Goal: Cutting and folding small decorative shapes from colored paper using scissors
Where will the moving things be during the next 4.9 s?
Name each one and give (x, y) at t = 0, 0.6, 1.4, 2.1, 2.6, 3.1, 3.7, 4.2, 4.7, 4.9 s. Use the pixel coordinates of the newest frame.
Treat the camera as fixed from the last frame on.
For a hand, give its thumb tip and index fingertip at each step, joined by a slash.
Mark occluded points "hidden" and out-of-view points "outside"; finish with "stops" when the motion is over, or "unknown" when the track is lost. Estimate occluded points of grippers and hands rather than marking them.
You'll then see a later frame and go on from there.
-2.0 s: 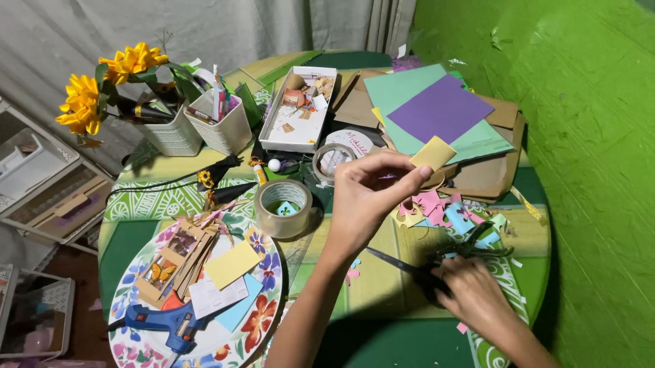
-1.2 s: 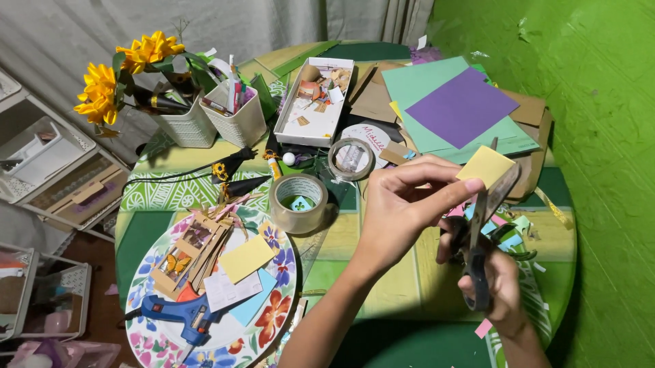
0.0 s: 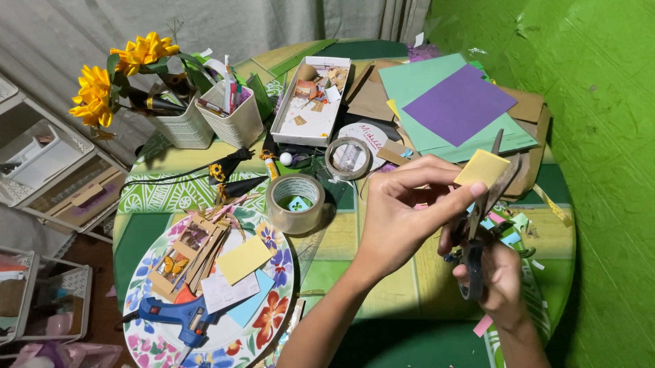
black-handled scissors: (474, 231) (474, 231) (477, 241) (475, 247) (473, 245) (466, 254) (474, 234) (478, 244) (486, 224) (481, 233)
yellow paper flower piece: (482, 171) (480, 174) (477, 187) (465, 200) (470, 200) (456, 214) (478, 185) (467, 198) (491, 177) (481, 180)
left hand: (479, 190)/(476, 198) (477, 193)/(479, 194) (476, 205)/(475, 200) (463, 215)/(464, 209) (471, 202)/(470, 208) (460, 213)/(454, 223) (474, 194)/(471, 199) (468, 203)/(466, 215) (491, 200)/(486, 197) (482, 192)/(482, 194)
right hand: (455, 272)/(449, 240) (456, 269)/(449, 249) (461, 284)/(450, 248) (483, 253)/(448, 236) (460, 284)/(444, 257) (458, 293)/(439, 243) (459, 278)/(447, 239) (469, 283)/(452, 252) (468, 268)/(449, 245) (467, 273)/(447, 242)

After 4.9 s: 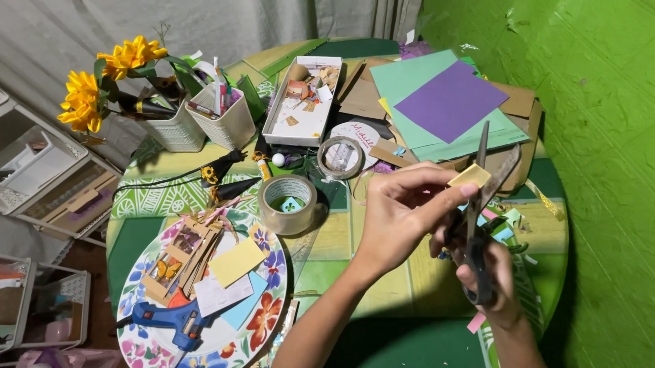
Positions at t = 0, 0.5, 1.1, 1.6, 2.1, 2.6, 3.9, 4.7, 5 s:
black-handled scissors: (474, 230) (471, 239) (467, 220) (470, 233) (471, 251) (476, 250) (468, 246) (472, 231) (463, 236)
yellow paper flower piece: (470, 178) (453, 189) (467, 168) (460, 187) (448, 211) (456, 209) (451, 209) (462, 197) (455, 186)
left hand: (471, 189)/(471, 191) (457, 197)/(453, 206) (459, 181)/(462, 184) (458, 195)/(456, 202) (448, 218)/(444, 227) (452, 220)/(451, 204) (451, 206)/(451, 214) (459, 195)/(460, 199) (448, 183)/(450, 189)
right hand: (460, 270)/(441, 239) (468, 279)/(450, 238) (454, 269)/(438, 229) (462, 278)/(445, 241) (477, 267)/(452, 244) (479, 284)/(457, 247) (465, 283)/(450, 247) (467, 270)/(457, 238) (472, 275)/(466, 245)

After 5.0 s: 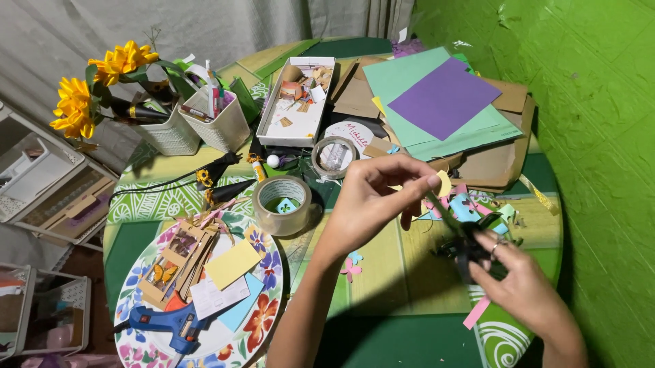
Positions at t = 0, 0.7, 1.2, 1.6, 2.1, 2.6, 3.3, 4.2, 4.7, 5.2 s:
black-handled scissors: (457, 233) (436, 256) stops
yellow paper flower piece: (442, 183) (437, 176) (431, 172) (432, 170) (437, 175) (443, 167) (444, 181) (436, 170) (373, 269) (365, 274)
left hand: (435, 181)/(438, 186) (433, 177)/(437, 166) (425, 177)/(428, 166) (418, 175)/(427, 161) (416, 172)/(412, 115) (433, 179)/(438, 152) (431, 184)/(435, 190) (427, 178)/(432, 185) (329, 141)/(353, 139) (338, 140)/(360, 141)
right hand: (467, 271)/(461, 242) (460, 263)/(456, 247) (434, 189)/(437, 173) (444, 178)/(440, 162) (460, 169)/(448, 167) (453, 171)/(456, 170) (456, 175)/(455, 173) (443, 183)/(448, 172) (382, 253)/(378, 256) (367, 258)/(372, 249)

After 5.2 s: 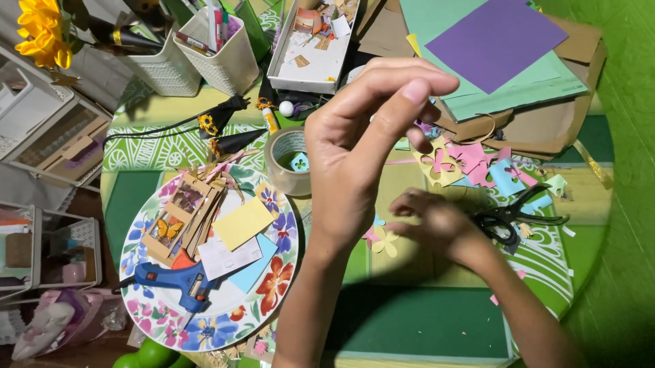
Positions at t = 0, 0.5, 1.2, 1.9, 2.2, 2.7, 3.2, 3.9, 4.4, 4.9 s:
black-handled scissors: (495, 229) (483, 239) (547, 240) (469, 270) (467, 270) (465, 267) (464, 266) (462, 263) (461, 268) (516, 329)
pink card with white back: (228, 256) (228, 256) (228, 256) (228, 256) (249, 261) (230, 260) (217, 278) (239, 252) (241, 265) (244, 282)
green card with blue back: (255, 266) (255, 266) (255, 266) (255, 266) (255, 266) (255, 266) (255, 266) (255, 266) (253, 273) (396, 339)
left hand: (416, 88)/(448, 91) (571, 110)/(586, 107) (305, 326)/(315, 326) (236, 283)/(225, 258) (253, 285)/(238, 254) (210, 273)/(213, 252) (203, 273)/(207, 262) (255, 275)/(252, 263) (226, 274)/(233, 274) (364, 326)/(368, 327)
right hand: (391, 227)/(396, 217) (484, 255)/(484, 225) (539, 266)/(532, 238) (471, 285)/(477, 268) (470, 285)/(477, 265) (470, 285)/(478, 264) (470, 285)/(477, 263) (469, 285)/(477, 263) (468, 293)/(476, 272) outside/(404, 361)

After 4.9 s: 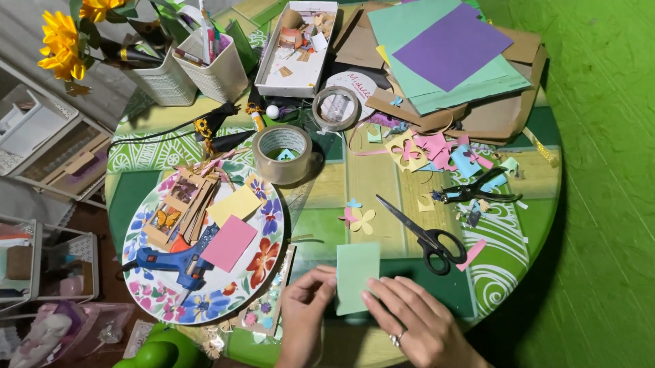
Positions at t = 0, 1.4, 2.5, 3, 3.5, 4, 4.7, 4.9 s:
black-handled scissors: (422, 236) (422, 236) (426, 239) (475, 305) (456, 319) (463, 320) stops
green card with blue back: (357, 277) (405, 243) (366, 256) (374, 250) (380, 256) (387, 261) (395, 274) (395, 272)
left hand: (337, 281)/(341, 283) (389, 249)/(393, 259) (367, 245)/(358, 255) (373, 241)/(375, 243) (380, 248)/(348, 261) (384, 261)/(369, 267) (395, 273)/(387, 273) (395, 273)/(388, 273)
right hand: (390, 325)/(366, 298) (400, 284)/(396, 274) (436, 262)/(444, 241) (505, 342)/(448, 325) (479, 355)/(449, 347) (487, 359)/(460, 341) stops

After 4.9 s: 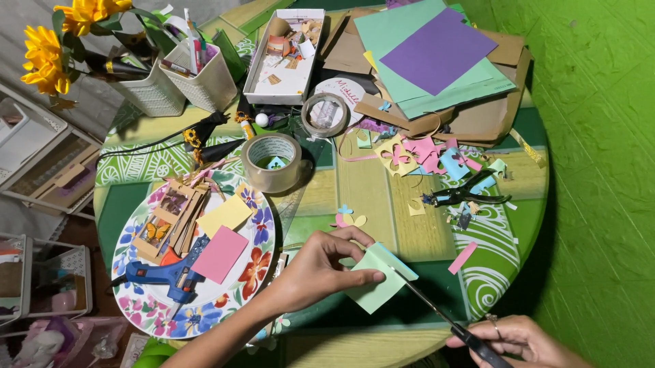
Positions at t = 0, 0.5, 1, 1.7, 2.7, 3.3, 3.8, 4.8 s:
black-handled scissors: (449, 322) (442, 322) (441, 323) (450, 325) (413, 204) stops
green card with blue back: (378, 279) (378, 285) (388, 294) (361, 283) (228, 242) stops
small light green paper square: hidden hidden hidden hidden (392, 212) (401, 129) (401, 138) (405, 141)
left hand: (381, 279)/(374, 278) (383, 285)/(365, 289) (387, 293)/(369, 302) (352, 283)/(334, 292) (388, 216)/(395, 215) (376, 124)/(387, 111) (398, 134)/(400, 131) (397, 132)/(401, 130)
right hand: (475, 358)/(451, 342) (471, 361)/(444, 341) (469, 362)/(444, 344) (468, 360)/(445, 345) (418, 209)/(412, 213) (420, 128)/(410, 119) (424, 131)/(407, 117) (409, 134)/(409, 132)

